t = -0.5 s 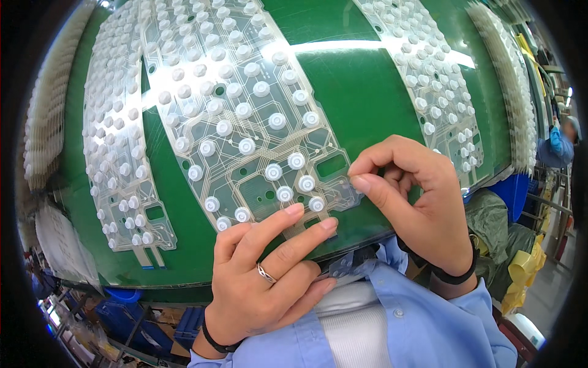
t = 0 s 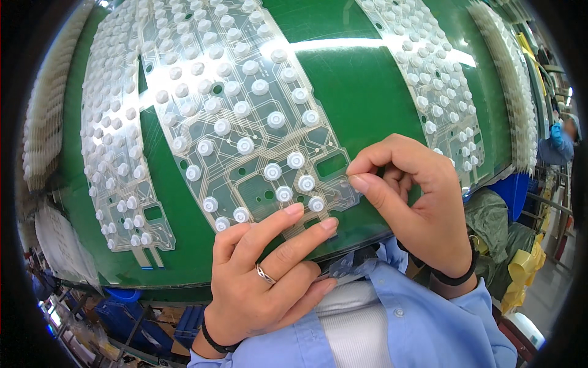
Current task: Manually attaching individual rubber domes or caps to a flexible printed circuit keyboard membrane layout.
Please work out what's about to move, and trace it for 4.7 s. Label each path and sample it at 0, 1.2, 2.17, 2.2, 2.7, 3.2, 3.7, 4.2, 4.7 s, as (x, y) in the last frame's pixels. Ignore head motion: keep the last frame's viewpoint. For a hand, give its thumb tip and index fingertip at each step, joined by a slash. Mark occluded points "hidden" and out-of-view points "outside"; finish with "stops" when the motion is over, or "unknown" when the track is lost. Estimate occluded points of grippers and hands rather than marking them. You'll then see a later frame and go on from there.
clear keyboard membrane with white domes: (228, 95) (228, 95) (248, 88) (248, 88) (246, 91) (246, 91) (246, 91) (238, 93) (294, 57)
clear keyboard membrane with white domes: (115, 133) (115, 133) (115, 133) (115, 133) (115, 133) (115, 133) (115, 133) (115, 133) (152, 116)
small transparent sticker backing sheet: (338, 267) (323, 281) (336, 281) (335, 280) (337, 282) (338, 281) (337, 281) (332, 280) (268, 303)
left hand: (326, 281)/(299, 281) (304, 288)/(280, 287) (315, 290)/(291, 292) (316, 289)/(292, 292) (321, 294)/(288, 294) (322, 294)/(289, 294) (320, 294)/(288, 295) (318, 297)/(290, 294) (248, 292)/(227, 279)
right hand: (361, 181)/(359, 176) (365, 289)/(365, 258) (377, 179)/(378, 174) (375, 178)/(376, 173) (369, 174)/(371, 169) (368, 176)/(369, 170) (365, 175)/(367, 169) (373, 160)/(372, 127) (364, 224)/(350, 172)

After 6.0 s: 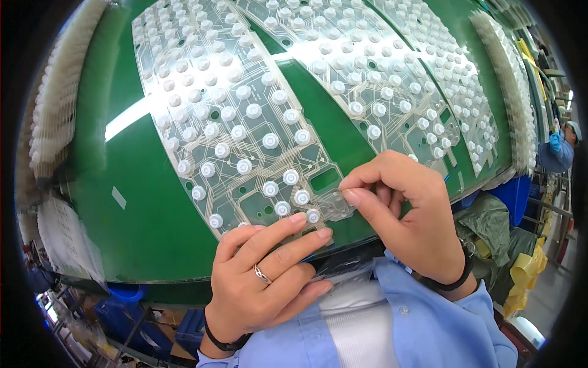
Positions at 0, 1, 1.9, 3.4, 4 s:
left hand: (325, 282)/(299, 280) (327, 281)/(300, 279) (323, 279)/(296, 277) (311, 281)/(276, 283) (314, 279)/(277, 282)
right hand: (354, 194)/(355, 190) (354, 193)/(348, 185) (354, 178)/(352, 143) (349, 184)/(348, 179) (349, 185)/(347, 177)

